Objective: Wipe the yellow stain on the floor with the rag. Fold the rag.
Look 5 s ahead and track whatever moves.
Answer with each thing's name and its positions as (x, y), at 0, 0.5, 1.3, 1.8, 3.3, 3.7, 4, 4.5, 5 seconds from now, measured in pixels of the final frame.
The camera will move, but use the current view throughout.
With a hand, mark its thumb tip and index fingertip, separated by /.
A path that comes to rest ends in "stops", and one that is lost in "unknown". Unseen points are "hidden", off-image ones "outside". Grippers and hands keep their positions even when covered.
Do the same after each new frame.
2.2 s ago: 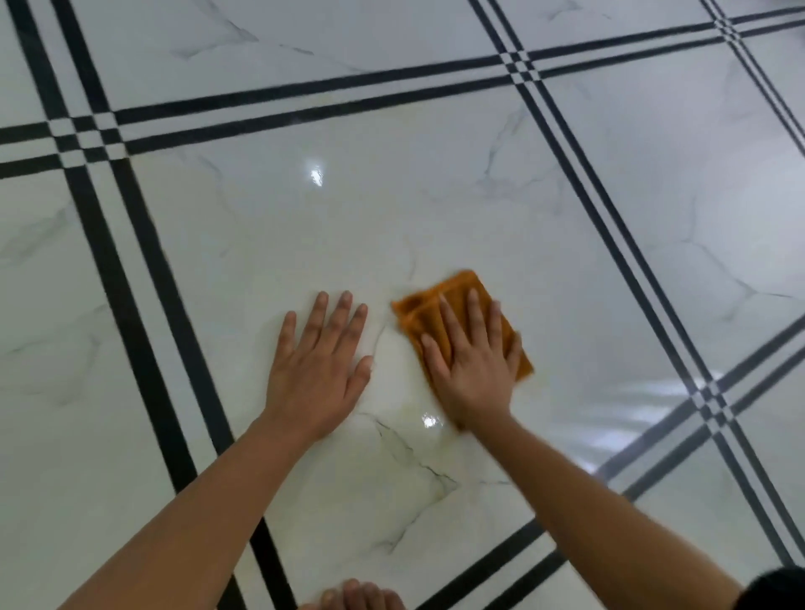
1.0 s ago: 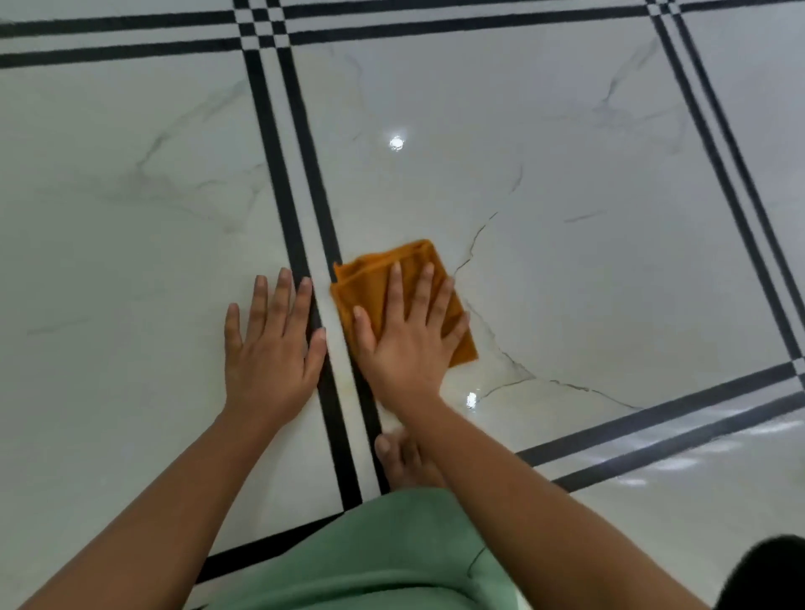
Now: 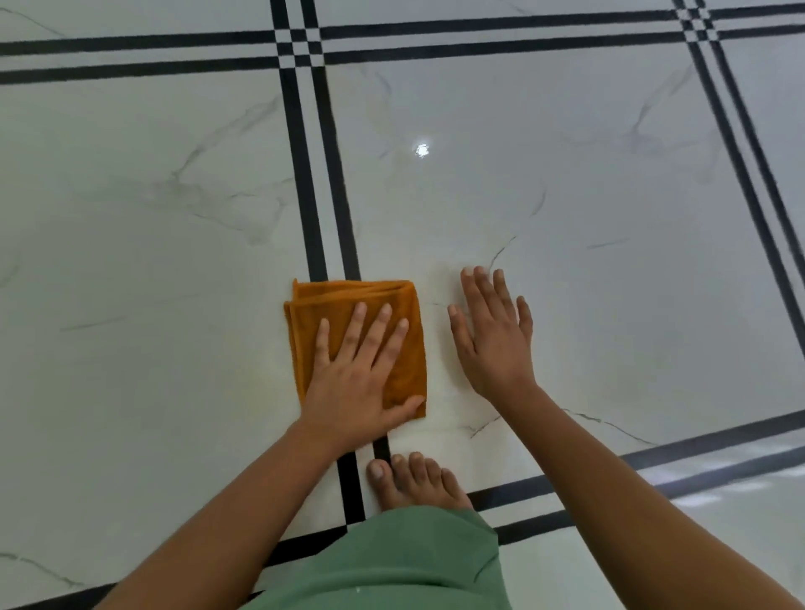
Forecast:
orange cloth rag: (357, 348) (255, 286) (191, 368) (190, 320) hidden hidden hidden hidden hidden
left hand: (419, 389)/(395, 316) (341, 300)/(280, 239) (279, 356)/(210, 313) (106, 403)/(71, 368) unknown
right hand: (454, 309)/(468, 266) (374, 271)/(381, 225) (237, 279)/(238, 228) (129, 355)/(108, 293) unknown

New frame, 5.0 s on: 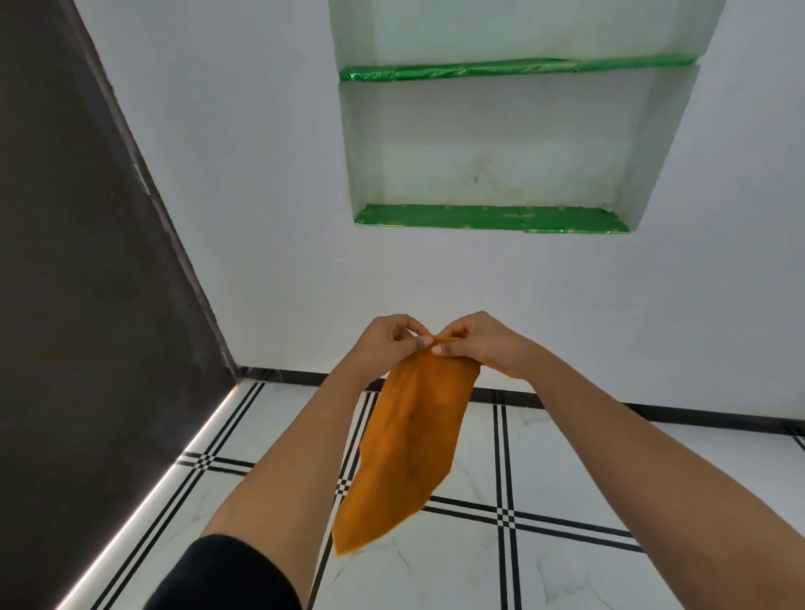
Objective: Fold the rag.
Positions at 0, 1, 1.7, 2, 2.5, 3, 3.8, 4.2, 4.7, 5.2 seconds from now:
orange cloth rag: (409, 438) (428, 389) (437, 370) (462, 368) (463, 373) (489, 385) (473, 368) (470, 360) (475, 357) (481, 359)
left hand: (432, 331)/(428, 332) (410, 344)/(405, 336) (457, 325)/(436, 315) (450, 324)/(441, 318) (448, 339)/(440, 338) (493, 350)/(482, 346) (473, 345)/(445, 310) (443, 341)/(453, 338) (449, 335)/(444, 329) (478, 338)/(469, 335)
right hand: (428, 345)/(432, 335) (437, 314)/(434, 307) (449, 282)/(454, 284) (452, 282)/(457, 281) (481, 290)/(482, 292) (483, 294)/(486, 299) (474, 283)/(475, 285) (482, 268)/(484, 270) stops

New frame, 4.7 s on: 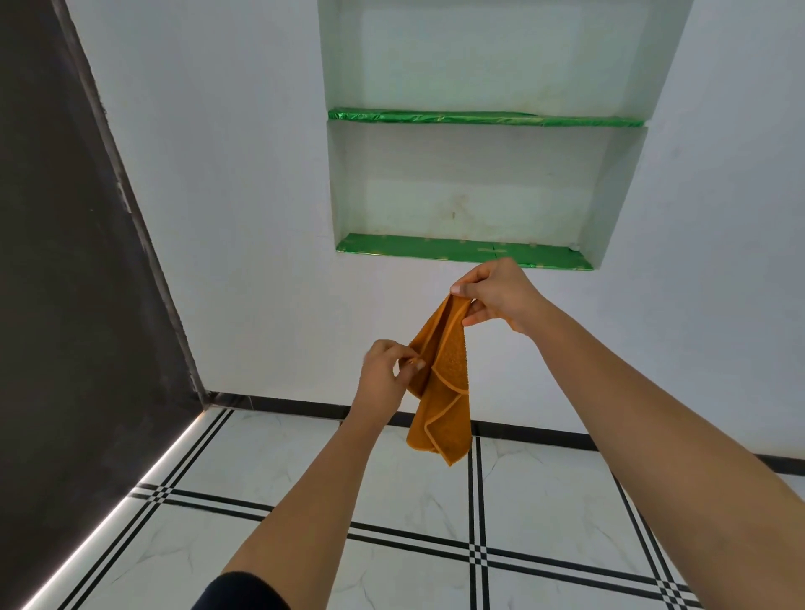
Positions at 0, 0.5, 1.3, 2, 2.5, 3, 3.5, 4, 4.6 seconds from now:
orange cloth rag: (443, 377) (448, 380) (427, 357) (403, 343) (409, 365) (403, 350) (396, 345) (372, 352) (392, 328)
left hand: (419, 356)/(415, 351) (445, 359)/(438, 356) (381, 287)/(384, 289) (343, 265)/(341, 267) (337, 285)/(348, 307) (371, 313)/(357, 290) (362, 291)/(359, 300) (331, 292)/(344, 308) (357, 328)/(357, 316)
right hand: (453, 291)/(456, 293) (452, 289)/(455, 294) (476, 277)/(470, 290) (444, 302)/(431, 311) (403, 305)/(403, 292) (429, 311)/(432, 286) (431, 294)/(433, 297) (401, 344)/(405, 299) (408, 310)/(411, 280)

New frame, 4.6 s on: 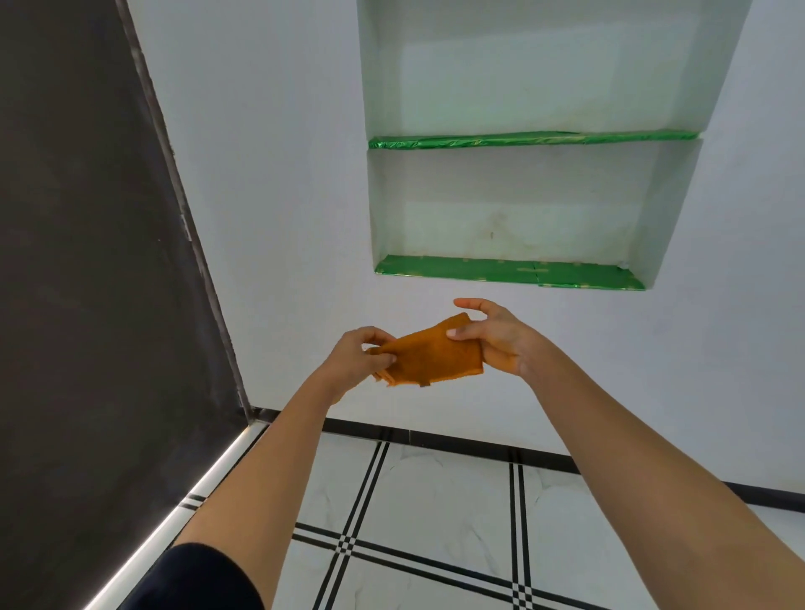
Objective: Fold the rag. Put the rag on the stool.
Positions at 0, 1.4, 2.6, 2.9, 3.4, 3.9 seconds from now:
orange cloth rag: (430, 355) (535, 397) outside hidden hidden hidden
left hand: (395, 354)/(396, 342) (500, 346)/(491, 349) outside unknown
right hand: (446, 337)/(449, 306) (547, 378)/(543, 368) unknown

